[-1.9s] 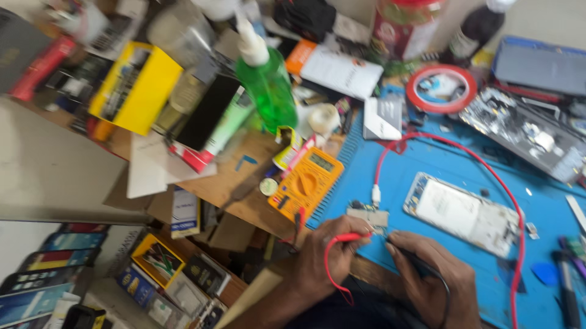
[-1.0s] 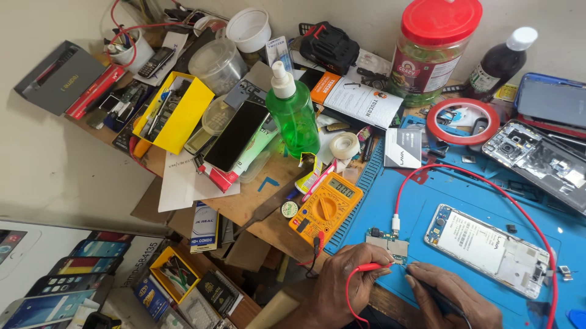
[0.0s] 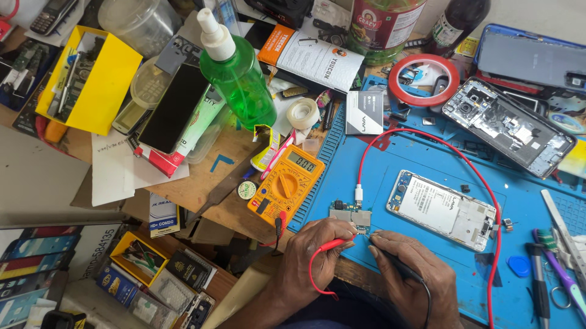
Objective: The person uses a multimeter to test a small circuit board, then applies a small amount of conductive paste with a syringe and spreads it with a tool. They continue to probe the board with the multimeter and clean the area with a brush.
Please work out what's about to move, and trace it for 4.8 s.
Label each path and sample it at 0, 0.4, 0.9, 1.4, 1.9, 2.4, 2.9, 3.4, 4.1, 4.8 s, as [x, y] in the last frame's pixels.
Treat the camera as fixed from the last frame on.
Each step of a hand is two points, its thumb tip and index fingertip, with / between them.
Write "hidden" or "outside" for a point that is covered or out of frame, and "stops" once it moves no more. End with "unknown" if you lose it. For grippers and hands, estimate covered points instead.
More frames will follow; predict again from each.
red multimeter probe: [333, 244] [329, 241] [318, 232] [321, 226] [327, 223] [330, 222] [331, 219] [332, 225] stops
black multimeter probe: [398, 264] [409, 262] [400, 247] [425, 250] [414, 230] [406, 225] [401, 225] stops
left hand: [351, 241]/[348, 232] [349, 239]/[344, 232] [343, 229]/[334, 220] [344, 216]/[339, 209] [346, 216]/[342, 209] [347, 216]/[343, 210] [348, 215]/[344, 209] [348, 217]/[346, 212] [343, 223]/[353, 214] [346, 218]/[349, 212]
right hand: [376, 251]/[378, 238] [382, 248]/[382, 235] [385, 242]/[382, 223] [409, 245]/[405, 225] [394, 230]/[392, 213] [383, 223]/[381, 210] [377, 224]/[376, 209] stops

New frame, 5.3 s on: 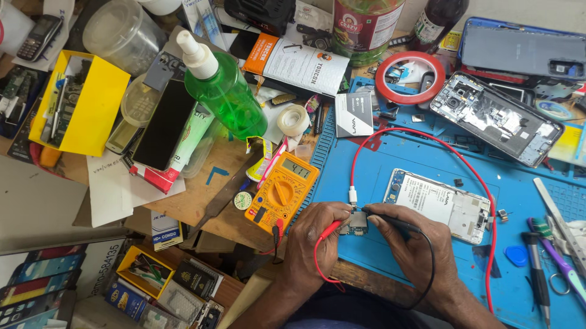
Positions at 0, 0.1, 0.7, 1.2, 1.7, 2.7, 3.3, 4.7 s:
red multimeter probe: [331, 228] [332, 229] [332, 228] [332, 228] [316, 231] [331, 240] [330, 238] [425, 214]
black multimeter probe: [397, 222] [398, 222] [398, 220] [399, 221] [418, 234] hidden outside outside
metal tweezers: [556, 215] [556, 215] [556, 215] [556, 215] [556, 215] [556, 215] [556, 215] [426, 185]
left hand: [346, 219]/[343, 216] [347, 219]/[343, 215] [347, 219]/[344, 214] [347, 219]/[344, 214] [340, 218]/[334, 213] [361, 231]/[360, 223] [359, 230]/[359, 221] [445, 230]/[456, 240]
right hand: [374, 224]/[372, 208] [373, 225]/[371, 209] [377, 221]/[376, 209] [378, 222]/[376, 208] [396, 234]/[395, 217] [551, 320]/[568, 321] outside outside/[513, 274]

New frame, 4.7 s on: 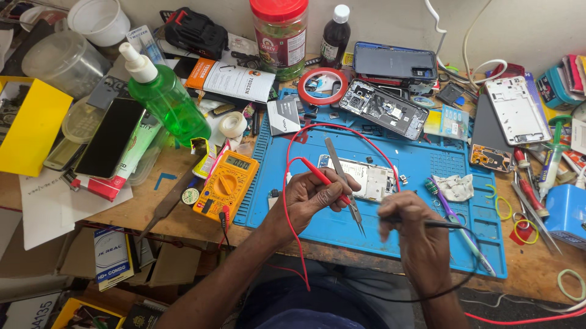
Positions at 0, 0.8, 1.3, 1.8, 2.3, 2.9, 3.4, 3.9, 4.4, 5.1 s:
red multimeter probe: [324, 178] [331, 185] [340, 191] [338, 190] [334, 182] [327, 176] [316, 170] [322, 174] [342, 177] [380, 234]
black multimeter probe: [426, 222] [405, 214] [399, 201] [398, 205] [390, 198] [387, 211] [401, 211] [386, 204] [384, 221] [382, 248]
metal tweezers: [344, 185] [349, 191] [356, 198] [355, 197] [353, 197] [346, 201] [350, 197] [347, 198] [352, 194] [335, 188]
left hand: [337, 186]/[347, 194] [344, 195]/[354, 202] [353, 207]/[363, 213] [352, 203]/[360, 212] [348, 192]/[361, 198] [339, 180]/[351, 187] [328, 175]/[342, 180] [330, 177]/[342, 187] [349, 191]/[361, 181] [329, 193]/[333, 170]
right hand: [423, 208]/[386, 212] [372, 218]/[375, 207] [374, 211]/[372, 208] [367, 219]/[370, 212] [366, 211]/[366, 208] [363, 217]/[364, 212] [381, 211]/[373, 206] [397, 195]/[376, 193] [350, 209]/[354, 195] [356, 224]/[355, 213]

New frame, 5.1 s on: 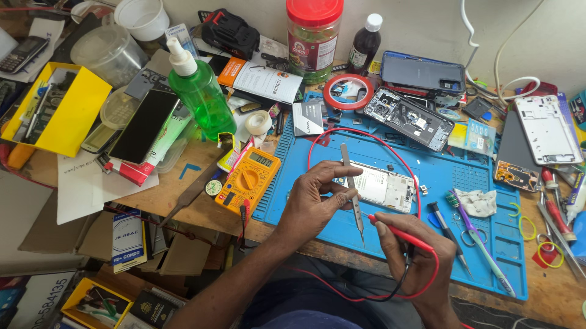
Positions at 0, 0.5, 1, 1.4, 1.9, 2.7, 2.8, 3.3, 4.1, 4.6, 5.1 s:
red multimeter probe: [405, 237] [387, 235] [401, 222] [403, 209] [360, 216] [365, 265] [372, 266] [389, 278] [333, 267] [381, 258] [369, 247]
black multimeter probe: [406, 251] [394, 257] [401, 238] hidden hidden [387, 192] [379, 200] [379, 218] [214, 152] [308, 209] [325, 233]
metal tweezers: [353, 192] [355, 189] [361, 194] [361, 184] [347, 161] [414, 215] [413, 222] [409, 222] [341, 207] [391, 202] [383, 197]
left hand: [354, 193]/[361, 171] [356, 198]/[366, 174] [358, 197]/[355, 163] [352, 190]/[354, 157] [340, 195]/[343, 154] [368, 231]/[367, 213] [370, 233]/[356, 216] [340, 221]/[368, 201] [252, 158]/[251, 152] [339, 224]/[336, 216] [341, 224]/[336, 222]
right hand: [380, 226]/[380, 215] [366, 229]/[368, 212] [372, 218]/[367, 207] [370, 207]/[363, 197] [355, 224]/[355, 188] [379, 223]/[376, 201] [377, 224]/[370, 211] [387, 226]/[369, 231] [351, 235]/[344, 225] [373, 218]/[368, 212] [370, 231]/[366, 206]

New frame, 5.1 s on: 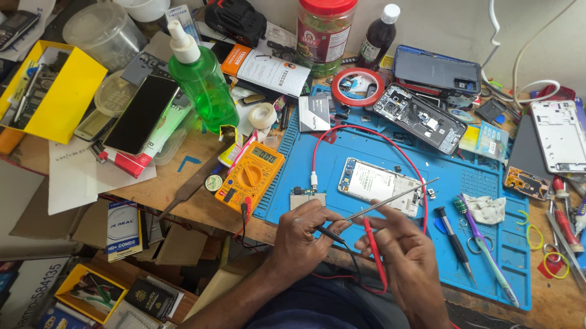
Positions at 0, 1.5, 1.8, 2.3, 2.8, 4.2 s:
red multimeter probe: [375, 249] [355, 211] [352, 211] stops
black multimeter probe: [330, 234] [287, 189] [290, 191] [292, 193] stops
metal tweezers: [392, 199] [382, 183] [377, 184] [376, 185] [376, 186] [373, 190]
left hand: [347, 226]/[341, 223] [297, 186]/[294, 179] [300, 187]/[297, 180] [298, 190]/[298, 181] stops
right hand: [376, 233]/[373, 207] [353, 184]/[356, 177] [350, 187]/[354, 179] [350, 189]/[352, 181] [348, 189]/[351, 181] [347, 196]/[349, 186]

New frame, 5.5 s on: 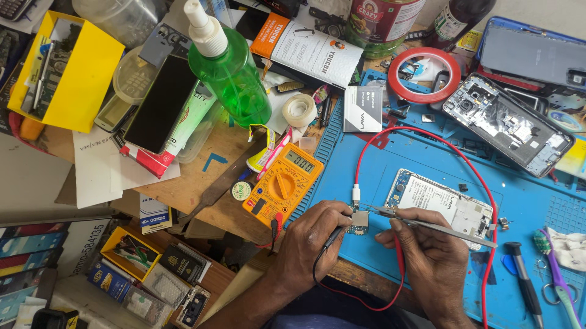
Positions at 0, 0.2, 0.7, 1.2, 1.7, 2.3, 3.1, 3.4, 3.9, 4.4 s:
metal tweezers: [432, 227] [433, 227] [432, 226] [431, 227] [432, 228] [421, 248] stops
right hand: [396, 225]/[400, 212] [397, 226]/[399, 213] [397, 225]/[399, 212] [396, 226]/[398, 213] [397, 226]/[400, 212] [387, 237]/[391, 224] stops

